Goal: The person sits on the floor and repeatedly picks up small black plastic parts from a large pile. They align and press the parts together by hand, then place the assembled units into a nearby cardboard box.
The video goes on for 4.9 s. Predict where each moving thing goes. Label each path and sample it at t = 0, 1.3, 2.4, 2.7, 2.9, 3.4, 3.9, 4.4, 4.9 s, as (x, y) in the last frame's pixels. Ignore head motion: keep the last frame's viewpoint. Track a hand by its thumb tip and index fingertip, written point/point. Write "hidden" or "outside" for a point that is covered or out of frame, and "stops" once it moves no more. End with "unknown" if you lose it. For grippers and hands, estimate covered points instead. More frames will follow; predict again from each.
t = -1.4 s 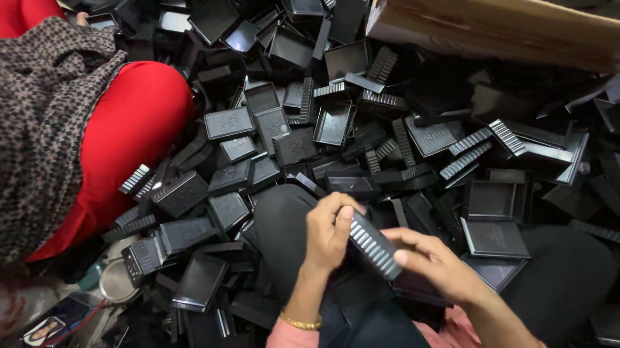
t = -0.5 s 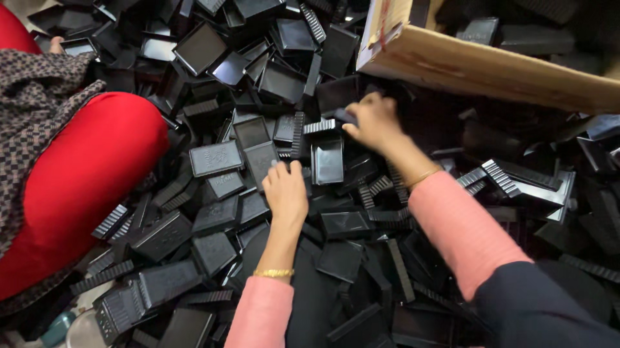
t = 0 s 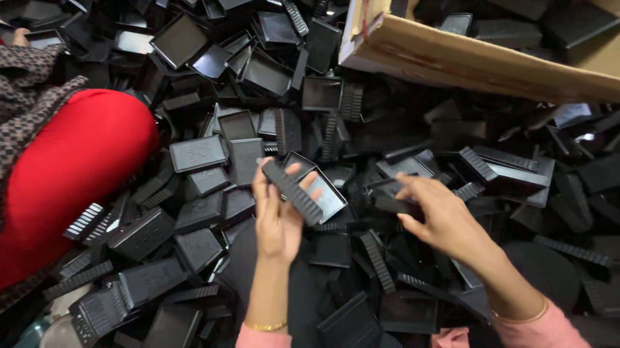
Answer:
black ribbed case half: (293, 191) (367, 128) hidden hidden hidden hidden hidden hidden hidden
black plastic case half: (392, 198) (375, 124) hidden hidden hidden hidden hidden hidden hidden
black plastic tray: hidden hidden (313, 200) (311, 196) (312, 203) (321, 211) hidden hidden hidden
black ribbed lid: hidden hidden (330, 192) (325, 187) (319, 200) (325, 206) hidden hidden hidden
black ribbed case half: (325, 196) (325, 196) (325, 196) (325, 196) (325, 196) (325, 196) (311, 162) (289, 163) (388, 241)
black plastic case half: hidden hidden hidden hidden hidden hidden hidden (397, 123) (451, 197)
left hand: (269, 188)/(271, 160) (287, 167)/(295, 169) (290, 171)/(313, 160) (284, 172)/(314, 159) (282, 170)/(316, 165) (273, 176)/(304, 191) (321, 171)/(314, 171) (273, 151)/(275, 133) (356, 213)/(384, 195)
right hand: (403, 218)/(403, 194) (382, 174)/(377, 169) (330, 229)/(341, 186) (326, 226)/(333, 183) (336, 223)/(330, 194) (337, 231)/(345, 206) (388, 97)/(396, 60) (402, 142)/(401, 118) (474, 239)/(470, 207)

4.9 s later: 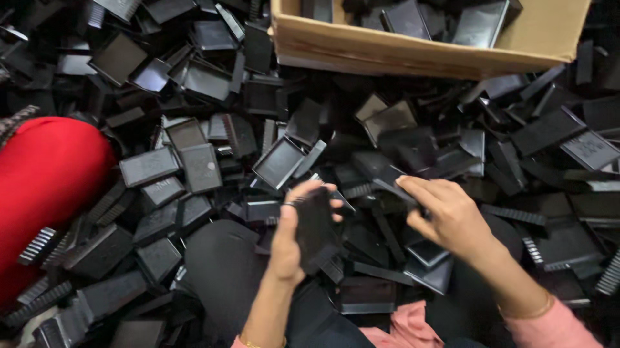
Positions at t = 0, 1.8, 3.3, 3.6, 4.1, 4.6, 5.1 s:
black ribbed plastic case: hidden hidden (355, 282) (450, 132) hidden hidden hidden
black plastic tray: hidden (280, 224) (280, 224) (278, 224) (301, 257) (322, 287) (336, 280)
black ribbed lid: hidden hidden hidden hidden (370, 229) (352, 278) (353, 272)
left hand: (283, 205)/(316, 183) (374, 226)/(352, 204) (306, 240)/(319, 253) (293, 233)/(287, 223) (292, 253)/(269, 238) (294, 246)/(329, 229) (312, 250)/(337, 228)
right hand: (412, 216)/(403, 184) (529, 91)/(516, 69) (363, 308)/(363, 278) (460, 168)/(467, 185) (381, 240)/(390, 230) (369, 268)/(370, 243) (355, 295)/(360, 249)

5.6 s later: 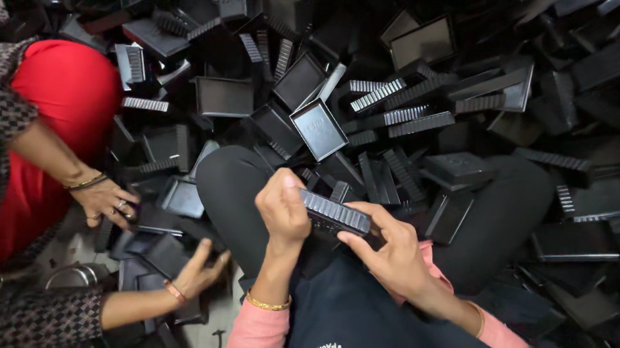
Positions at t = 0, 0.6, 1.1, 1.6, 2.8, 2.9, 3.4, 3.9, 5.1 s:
black ribbed case half: hidden (282, 143) (269, 158) (324, 213) hidden hidden hidden hidden hidden
black plastic case half: hidden hidden (365, 150) (351, 197) hidden hidden hidden hidden hidden
black plastic case half: hidden hidden hidden hidden (306, 192) (310, 194) (267, 199) (299, 205) (317, 208)
shiny black plastic lid: (319, 129) (319, 129) (319, 129) (319, 129) (319, 129) (319, 129) (320, 174) (317, 188) (320, 201)
left hand: (291, 177)/(298, 190) (279, 151)/(280, 132) (257, 176)/(248, 136) (298, 175)/(332, 162) (307, 190)/(289, 184) (305, 199)/(292, 186) (245, 187)/(253, 156) (279, 173)/(289, 156) (261, 166)/(284, 184)
right hand: (342, 241)/(346, 210) outside (379, 155)/(389, 131) (346, 231)/(362, 187) (409, 48)/(391, 45) (311, 139)/(301, 129) (338, 166)/(330, 133) (330, 189)/(335, 163) (332, 225)/(337, 198)

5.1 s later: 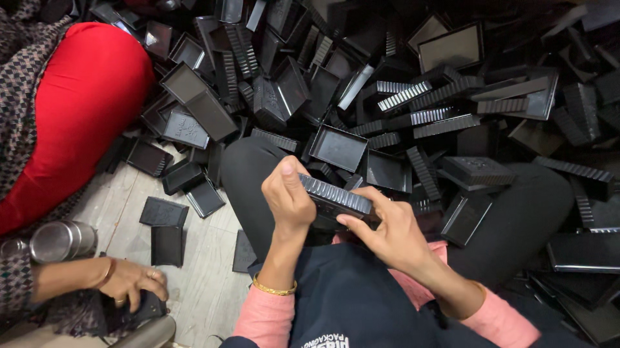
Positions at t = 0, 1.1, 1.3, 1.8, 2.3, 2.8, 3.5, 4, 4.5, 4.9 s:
black plastic tray: hidden (377, 203) (384, 180) (383, 210) (396, 189) hidden hidden hidden hidden hidden
black embossed lid: hidden (411, 189) (416, 193) (395, 208) (402, 178) hidden hidden hidden hidden hidden
black plastic tray: hidden hidden hidden hidden hidden (382, 205) (464, 211) (485, 228) (470, 210) hidden
black embossed lid: (476, 171) (476, 171) (476, 171) (476, 171) (476, 171) (563, 157) (496, 196) (485, 226) (468, 198) hidden
left hand: (287, 161)/(303, 180) (378, 175)/(386, 166) (355, 155)/(378, 134) (373, 181)/(389, 158) (356, 153)/(349, 167) (369, 187)/(362, 157) (434, 167)/(456, 163) (485, 162)/(516, 180) (427, 155)/(431, 173) (439, 227)/(445, 218)
right hand: (343, 220)/(349, 197) (401, 226)/(432, 152) (414, 226)/(433, 153) (402, 232)/(383, 184) (434, 197)/(445, 179) (538, 125)/(607, 95) (496, 245)/(519, 224) (488, 271)/(496, 256) (498, 234)/(508, 205) outside

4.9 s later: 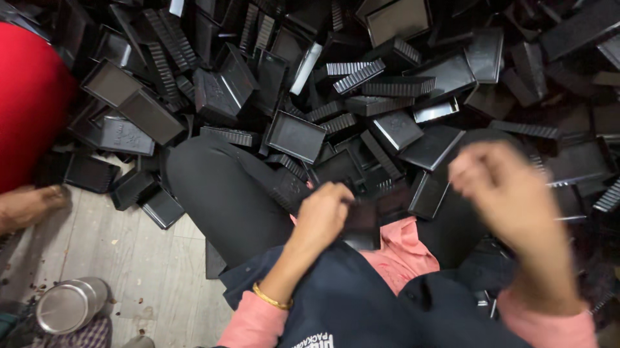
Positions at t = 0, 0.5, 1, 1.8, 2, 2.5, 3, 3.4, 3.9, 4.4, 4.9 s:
black plastic tray: (356, 220) (350, 194) (365, 215) hidden hidden hidden hidden hidden hidden hidden hidden
black ribbed lid: hidden (421, 190) (374, 213) hidden hidden hidden hidden hidden hidden hidden hidden
black plastic tray: (295, 136) (295, 136) (295, 136) (295, 136) (297, 136) (340, 189) (348, 195) (346, 202) (352, 154) hidden hidden
black ribbed lid: hidden hidden hidden hidden hidden (373, 194) (364, 190) (358, 200) (361, 146) hidden hidden
black ribbed case half: hidden hidden hidden hidden hidden hidden hidden hidden hidden (342, 109) (316, 176)
left hand: (346, 202)/(351, 194) (313, 149)/(343, 140) (358, 164)/(381, 179) (345, 173)/(339, 166) (324, 176)/(314, 139) (342, 167)/(349, 154) (340, 167)/(359, 154) (343, 172)/(362, 161) (322, 148)/(322, 136) (319, 122)/(304, 86) (285, 145)/(316, 137)
right hand: (455, 162)/(471, 150) (412, 217)/(434, 174) (381, 237)/(370, 197) (459, 81)/(453, 54) (432, 153)/(421, 125) (363, 220)/(380, 181) (361, 207)/(378, 168) (355, 208)/(357, 180) (390, 169)/(399, 153) (389, 169)/(396, 160) (400, 184)/(396, 169)

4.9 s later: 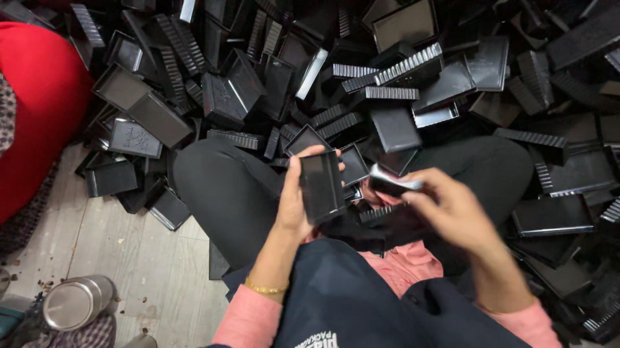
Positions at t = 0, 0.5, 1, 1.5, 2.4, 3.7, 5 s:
black ribbed case half: (322, 186) (353, 199) (358, 215) (414, 47) hidden hidden hidden
black ribbed lid: (392, 183) (379, 189) (366, 210) (425, 38) hidden hidden hidden
black plastic tray: hidden hidden hidden hidden (287, 177) (346, 197) hidden
black plastic case half: hidden hidden hidden hidden (353, 224) (369, 184) hidden
left hand: (291, 155)/(322, 147) (327, 162)/(357, 159) (340, 162)/(358, 182) (351, 160)/(356, 166) (283, 160)/(283, 146) (331, 155)/(363, 159) (308, 164)/(302, 154)
right hand: (407, 195)/(403, 180) (376, 215)/(393, 175) (376, 223)/(359, 203) (434, 113)/(440, 99) (368, 213)/(370, 198) (371, 203)/(380, 182) (331, 88)/(306, 61)

